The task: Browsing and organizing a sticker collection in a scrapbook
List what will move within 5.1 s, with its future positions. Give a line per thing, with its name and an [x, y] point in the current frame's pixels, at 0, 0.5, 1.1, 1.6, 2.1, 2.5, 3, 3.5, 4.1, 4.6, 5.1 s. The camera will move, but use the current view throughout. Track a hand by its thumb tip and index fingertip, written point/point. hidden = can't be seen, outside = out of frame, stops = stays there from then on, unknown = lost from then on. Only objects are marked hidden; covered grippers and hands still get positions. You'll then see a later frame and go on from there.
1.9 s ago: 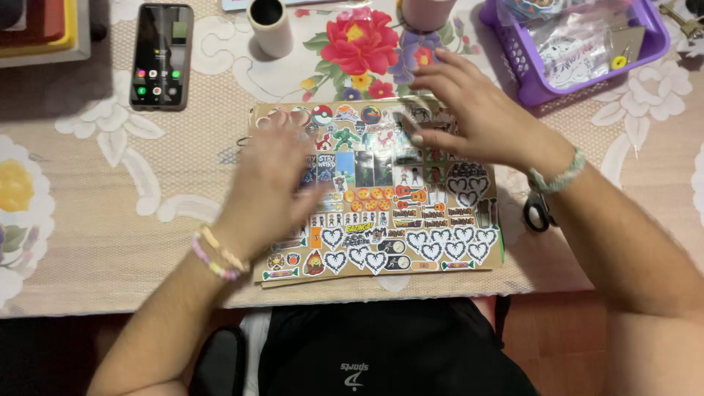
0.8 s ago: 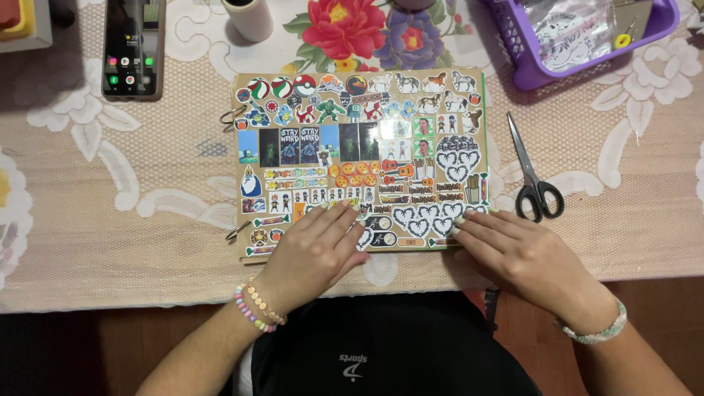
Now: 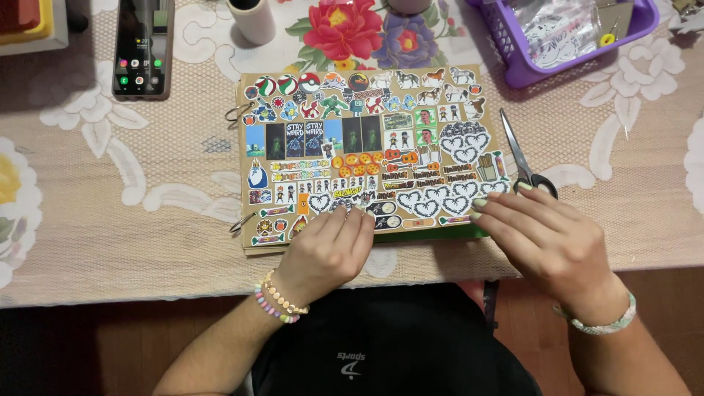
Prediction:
ring-bound sticker scrapbook: [368, 157] [363, 156] [364, 163] [365, 159] [363, 163] [325, 160] [267, 184] [261, 184] [249, 183] [256, 173] [250, 178]
left hand: [368, 221]/[367, 219] [288, 242]/[239, 196] [414, 250]/[449, 249] [408, 245]/[407, 227] [414, 237]/[440, 226] [222, 216]/[221, 257] [80, 305]/[56, 306] [30, 315]/[8, 315] [72, 284]/[88, 328] [254, 191]/[253, 185] [124, 228]/[140, 269]
right hand: [491, 228]/[476, 214] [481, 223]/[483, 181] [470, 253]/[474, 226] [502, 219]/[489, 214] [504, 220]/[487, 182] [454, 250]/[451, 192] [474, 236]/[448, 215] [479, 234]/[450, 215] [479, 226]/[457, 213] [591, 89]/[613, 77] [467, 175]/[465, 166]

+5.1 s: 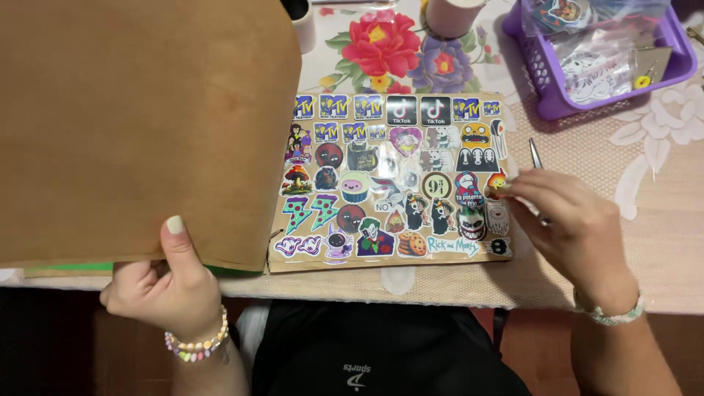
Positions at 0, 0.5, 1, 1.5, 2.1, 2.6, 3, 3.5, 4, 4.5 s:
left hand: [167, 220]/[175, 261] [372, 223]/[372, 219] [377, 225]/[372, 225] [122, 254]/[108, 251] [236, 252]/[205, 245] [410, 257]/[403, 256] [418, 225]/[424, 211] [190, 201]/[200, 275] [133, 226]/[128, 217] [136, 223]/[163, 248]
right hand: [506, 200]/[505, 191] [515, 204]/[512, 198] [558, 195]/[554, 173] [515, 210]/[526, 192] [519, 205]/[528, 191] [517, 224]/[522, 187] [527, 209]/[571, 160] [540, 173]/[551, 169] [389, 145]/[389, 138] [392, 108]/[389, 103]

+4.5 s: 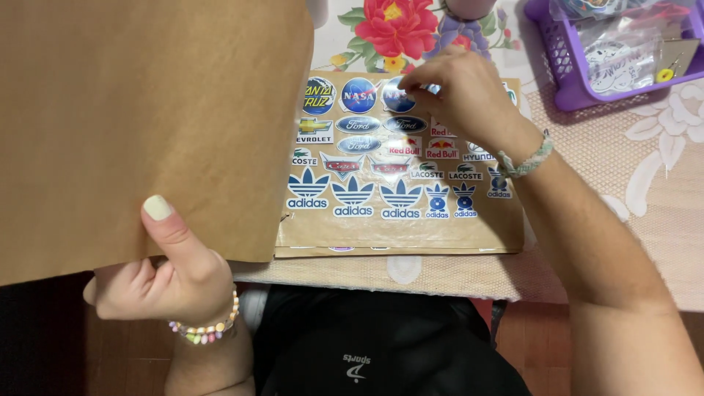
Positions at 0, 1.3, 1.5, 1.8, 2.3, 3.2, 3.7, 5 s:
blue oval Ford sticker: [359, 124] [351, 128] [352, 129] [404, 85] [617, 98] [307, 229] stops
left hand: [147, 202]/[173, 231] [154, 201]/[160, 202] [155, 201]/[152, 194] [231, 201]/[210, 194] [377, 264]/[352, 235] [314, 270]/[301, 241] [311, 270]/[302, 241] [422, 263]/[416, 224]
right hand: [408, 93]/[405, 87] [356, 132]/[361, 118] [360, 124]/[364, 118] [412, 91]/[417, 76] [625, 95]/[644, 78] [314, 228]/[305, 187] [307, 224]/[294, 181] [495, 244]/[475, 226]

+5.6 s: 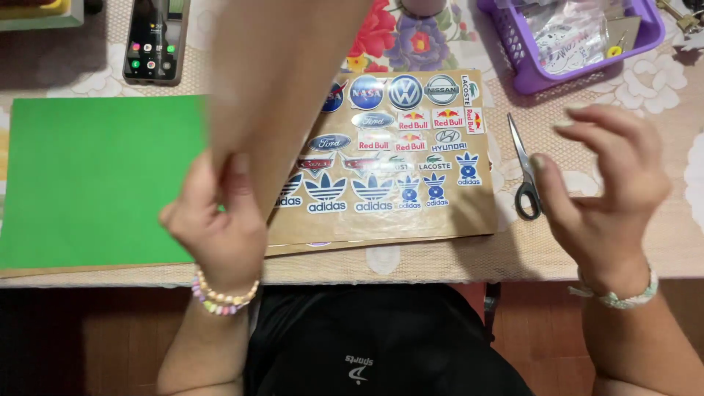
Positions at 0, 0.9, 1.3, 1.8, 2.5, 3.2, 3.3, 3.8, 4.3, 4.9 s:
blue oval Ford sticker: [373, 120] [365, 124] [367, 125] [445, 81] [296, 237] [304, 248] [328, 236] [325, 221] stops
left hand: [238, 158]/[234, 148] [116, 194]/[118, 197] [135, 190]/[141, 196] [280, 194]/[269, 168] [285, 278]/[264, 254] [286, 280]/[265, 248] [291, 282]/[269, 249] [331, 277]/[309, 233] [337, 279]/[311, 231] [339, 274]/[311, 229]
right hand: [544, 150]/[563, 131] [377, 128]/[386, 111] [385, 120]/[386, 123] [457, 85]/[469, 81] [314, 230]/[309, 210] [321, 242]/[312, 217] [348, 230]/[342, 202] [342, 219]/[341, 191] stops

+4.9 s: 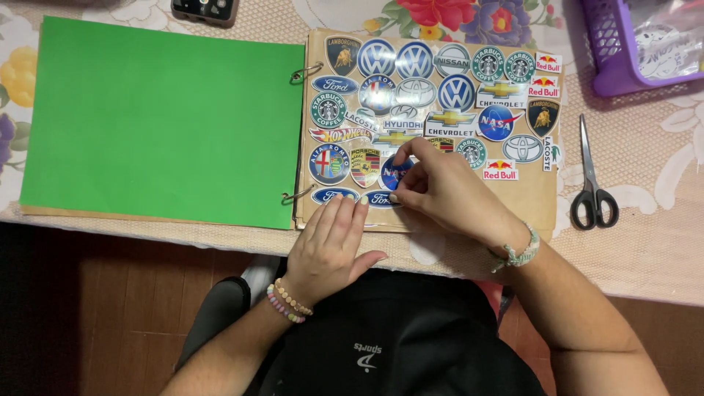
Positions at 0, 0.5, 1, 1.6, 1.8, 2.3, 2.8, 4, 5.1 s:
blue oval Ford sticker: [388, 117] [388, 117] [388, 117] [388, 117] [388, 117] [388, 117] [388, 117] [395, 106] [460, 181]
left hand: [387, 256]/[363, 204] [389, 258]/[368, 204] [396, 262]/[375, 200] [425, 236]/[416, 187] [457, 257]/[453, 208] [315, 135]/[309, 137] [179, 163]/[170, 164] [213, 160]/[205, 184] [440, 229]/[434, 186]
right hand: [399, 196]/[397, 165] [406, 214]/[403, 198] [385, 220]/[387, 208] [504, 232]/[501, 202] [534, 230]/[516, 219] outside [419, 105]/[419, 92] [409, 98]/[416, 106] [476, 179]/[477, 147]

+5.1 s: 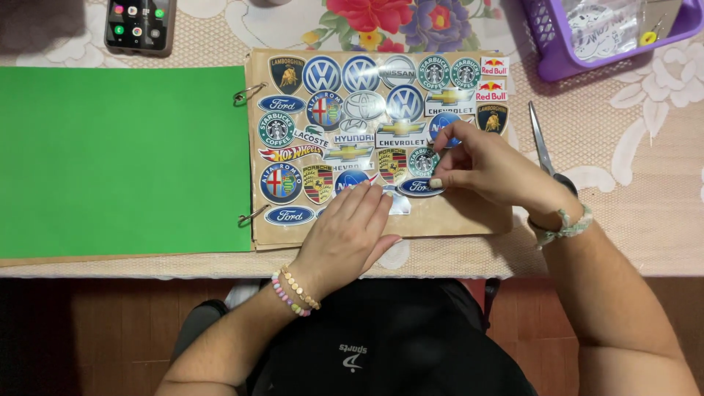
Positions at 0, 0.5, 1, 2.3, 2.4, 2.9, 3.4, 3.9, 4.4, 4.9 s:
blue oval Ford sticker: [419, 187] [484, 188] [421, 191] [422, 189] [422, 188] [433, 190] stops
left hand: [400, 238]/[390, 196] [400, 237]/[389, 196] [398, 239]/[389, 198] [416, 250]/[407, 192] [417, 249]/[407, 192] [417, 255]/[402, 186] [431, 239]/[433, 199] [436, 257]/[435, 188] [435, 262]/[437, 187] [437, 263]/[440, 195]
right hand: [434, 184]/[434, 152] [501, 189]/[499, 162] [436, 189]/[438, 163] [427, 213]/[423, 190] [427, 209]/[427, 197] [478, 184]/[466, 173] [483, 183]/[483, 162] [462, 180]/[468, 172] [469, 177]/[469, 174] [466, 170]/[469, 167]

